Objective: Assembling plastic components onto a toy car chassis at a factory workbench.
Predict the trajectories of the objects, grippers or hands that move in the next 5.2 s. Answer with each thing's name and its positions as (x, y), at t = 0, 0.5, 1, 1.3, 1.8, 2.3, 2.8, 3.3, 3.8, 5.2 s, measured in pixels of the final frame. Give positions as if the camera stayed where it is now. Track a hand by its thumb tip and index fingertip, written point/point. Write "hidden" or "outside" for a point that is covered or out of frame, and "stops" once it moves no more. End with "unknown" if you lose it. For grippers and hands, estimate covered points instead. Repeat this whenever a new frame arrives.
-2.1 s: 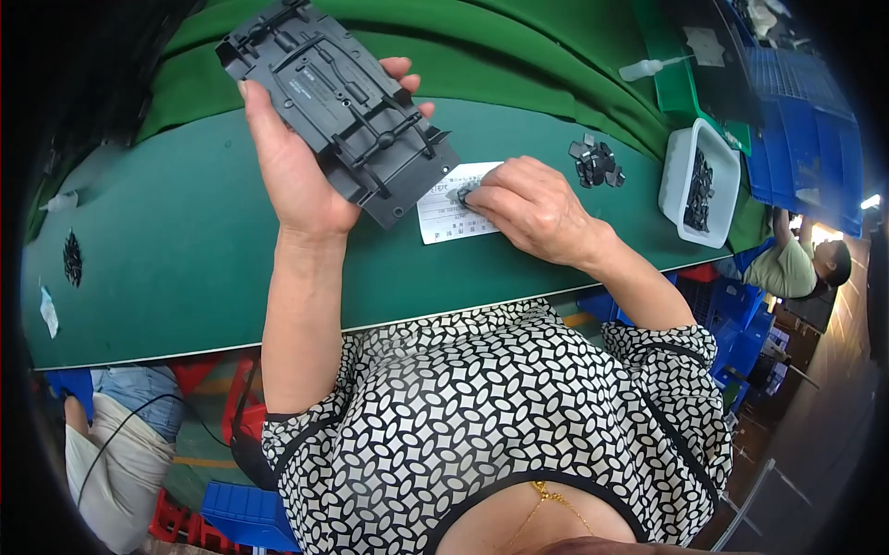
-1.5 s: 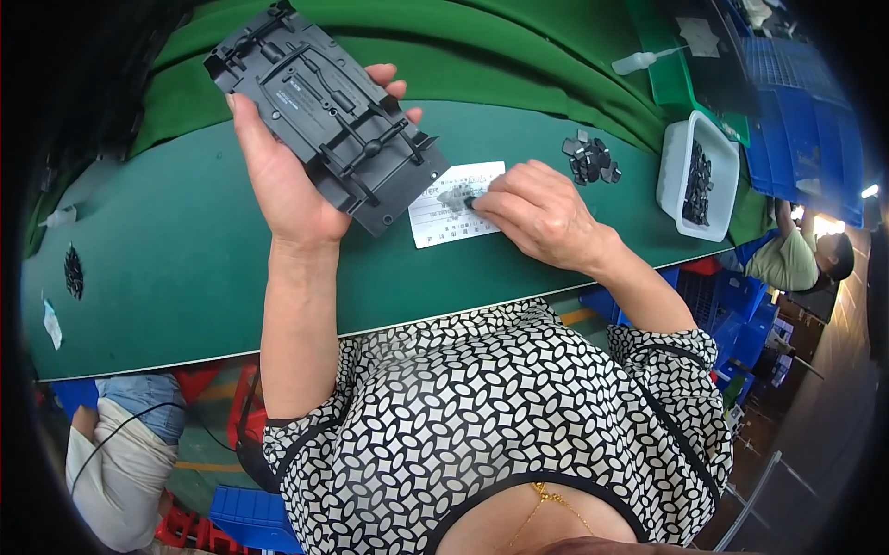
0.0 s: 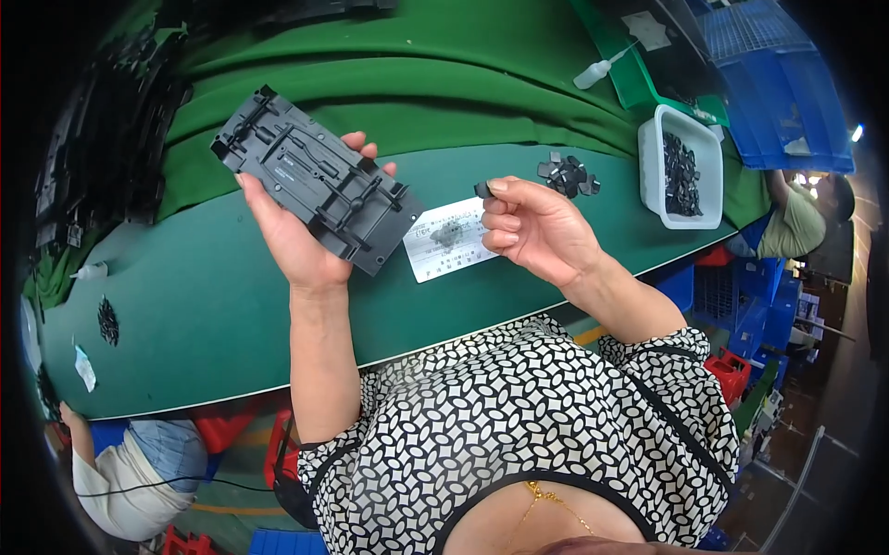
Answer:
black toy car chassis: (317, 178) (335, 175) (345, 176) (346, 175) (347, 172) (346, 169) (346, 172) (352, 173) (340, 175) (288, 179)
small black plastic flap: (482, 189) (430, 255) (387, 266) (389, 268) (389, 267) (388, 265) (392, 269) (392, 268) (382, 269) (378, 255)
left hand: (238, 187)/(320, 125) (257, 168)/(353, 123) (264, 161)/(372, 134) unknown
right hand: (499, 183)/(505, 193) (451, 255)/(442, 240) (423, 265)/(396, 262) (426, 263)/(397, 263) (422, 261)/(395, 264) (421, 260)/(394, 260) (426, 266)/(397, 268) (430, 267)/(401, 266) (415, 267)/(391, 266) (394, 256)/(399, 274)

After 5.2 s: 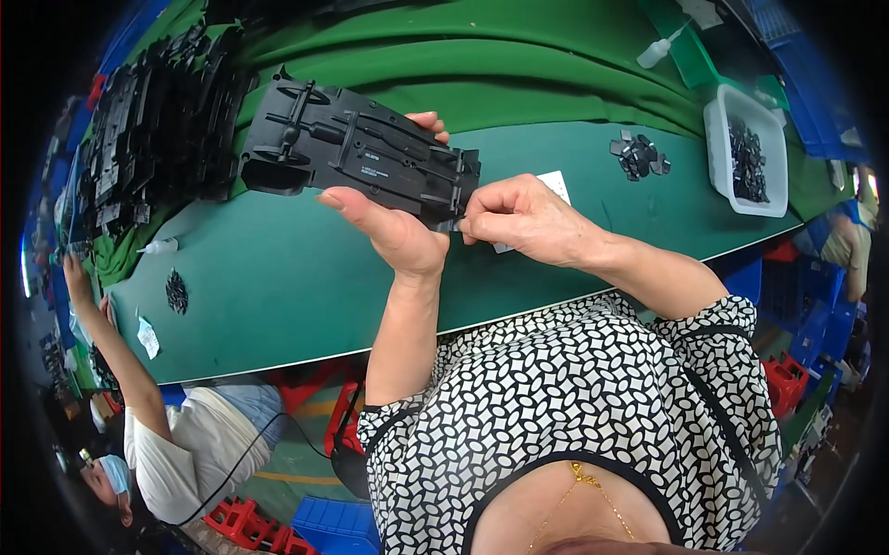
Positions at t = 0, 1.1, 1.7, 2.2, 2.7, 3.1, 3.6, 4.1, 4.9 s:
black toy car chassis: (368, 151) (404, 142) (265, 103) (118, 110) hidden hidden hidden hidden hidden
small black plastic flap: (456, 225) (392, 192) hidden hidden hidden hidden hidden hidden hidden
small white glue bottle: (161, 247) (161, 247) (161, 247) (161, 247) (161, 247) (161, 247) (161, 247) (183, 241) (400, 243)
left hand: (313, 201)/(379, 109) (335, 144)/(414, 105) (273, 118)/(257, 82) (129, 112)/(106, 117) (108, 104)/(93, 107) (207, 201)/(221, 186) (180, 234)/(160, 261) (184, 240)/(187, 229) (399, 264)/(388, 234)
right hand: (470, 226)/(476, 244) (472, 181)/(459, 169) (630, 198)/(631, 194) (634, 233)/(640, 225) (623, 237)/(628, 228) (650, 227)/(648, 216) (646, 228)/(644, 217) (646, 230)/(644, 218) (638, 233)/(639, 220)

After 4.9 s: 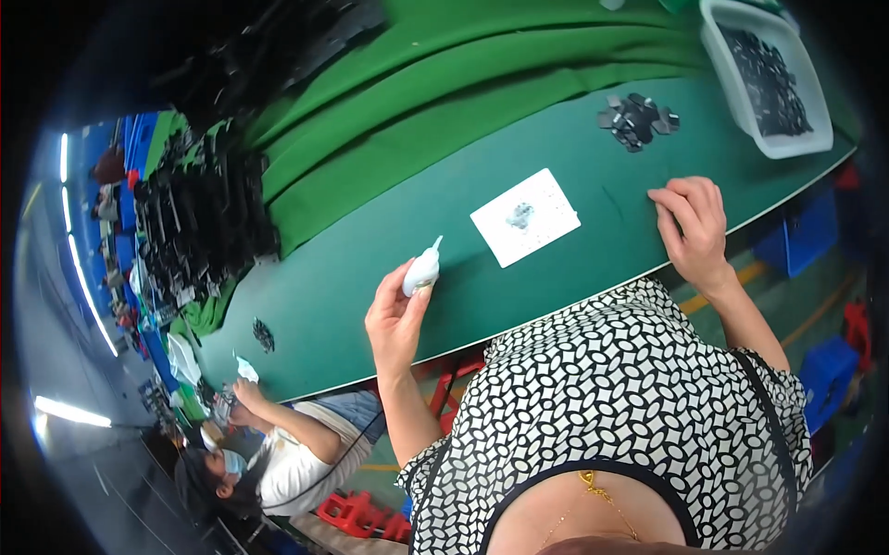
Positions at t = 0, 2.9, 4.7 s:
small white glue bottle: (422, 271) (467, 256) (291, 279)
left hand: (425, 289)/(411, 264) (461, 267)/(454, 249) (300, 280)/(293, 277)

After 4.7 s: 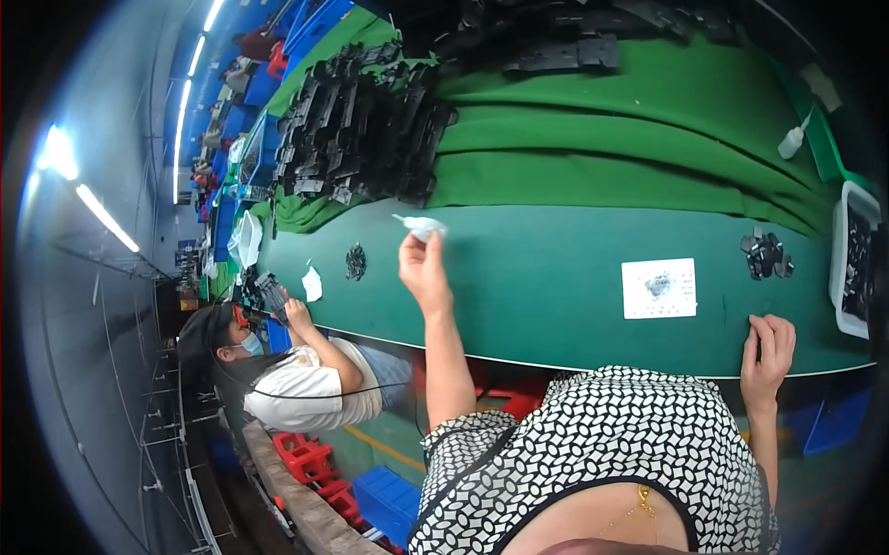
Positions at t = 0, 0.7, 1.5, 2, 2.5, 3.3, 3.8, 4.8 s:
small white glue bottle: (424, 228) (395, 218) stops
black toy car chassis: (563, 57) (563, 57) (558, 56) (556, 102) (591, 233) (579, 179) (547, 193) (550, 194)
left hand: (433, 233)/(425, 228) (410, 225)/(386, 223) (589, 193)/(595, 188) (538, 179)/(567, 162) (492, 194)/(555, 159) (513, 196)/(568, 157) (503, 200)/(565, 174) (500, 198)/(566, 169)
right hand: (758, 331)/(759, 320) (756, 337)/(759, 328) (609, 64)/(601, 53) (642, 148)/(633, 137) (664, 243)/(648, 232) (629, 202)/(620, 194) (757, 289)/(756, 281) (725, 275)/(721, 268)

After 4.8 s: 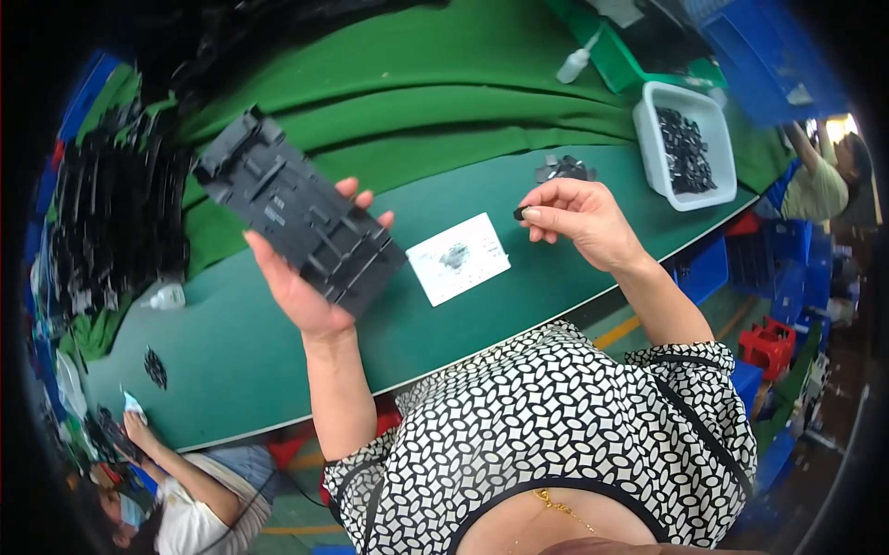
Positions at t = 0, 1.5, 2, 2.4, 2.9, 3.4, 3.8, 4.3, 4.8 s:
black toy car chassis: (300, 211) (321, 207) (332, 210) (331, 211) (335, 210) (323, 210) (298, 244) (302, 258) (307, 250)
small black plastic flap: (521, 214) (470, 257) (437, 251) (424, 261) (427, 263) (417, 260) (424, 264) stops
left hand: (247, 239)/(310, 175) (266, 226)/(344, 174) (269, 227)/(362, 180) (269, 231)/(361, 183) (273, 232)/(368, 181) (265, 249)/(360, 183) (254, 331)/(318, 205) (256, 342)/(319, 213) (256, 333)/(325, 205)
right hand: (530, 216)/(522, 212) (490, 258)/(488, 255) (456, 253)/(452, 243) (455, 262)/(441, 259) (463, 272)/(447, 259) (457, 274)/(441, 261) (441, 275)/(440, 300) (431, 273)/(430, 302) (435, 274)/(427, 294)

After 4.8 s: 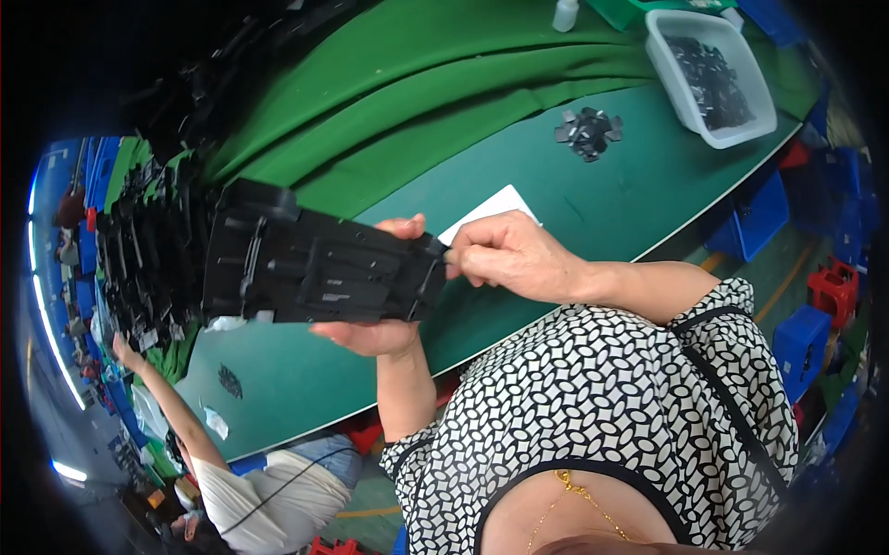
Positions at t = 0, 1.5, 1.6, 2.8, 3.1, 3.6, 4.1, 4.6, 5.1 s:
black toy car chassis: (326, 266) (321, 227) (319, 231) (326, 224) (333, 226) (334, 226) (334, 223) (345, 220) (358, 215)
small black plastic flap: (443, 254) (425, 236) (423, 238) (414, 231) (417, 232) (417, 233) (418, 232) (428, 232) (437, 236)
small black plastic flap: hidden (551, 185) (545, 189) (484, 230) (485, 231) (485, 228) (493, 226) (499, 216) (461, 250)
left hand: (298, 347)/(333, 223) (281, 277)/(318, 199) (280, 276)/(316, 197) (284, 254)/(336, 190) (287, 251)/(341, 184) (289, 248)/(343, 184) (293, 245)/(346, 186) (301, 242)/(359, 182) (313, 231)/(380, 178)
right hand: (456, 260)/(454, 280) (562, 185)/(553, 182) (556, 189)/(546, 186) (500, 227)/(492, 222) (500, 228)/(496, 223) (504, 228)/(502, 223) (510, 225)/(511, 218) (508, 211)/(512, 213) (481, 247)/(465, 243)

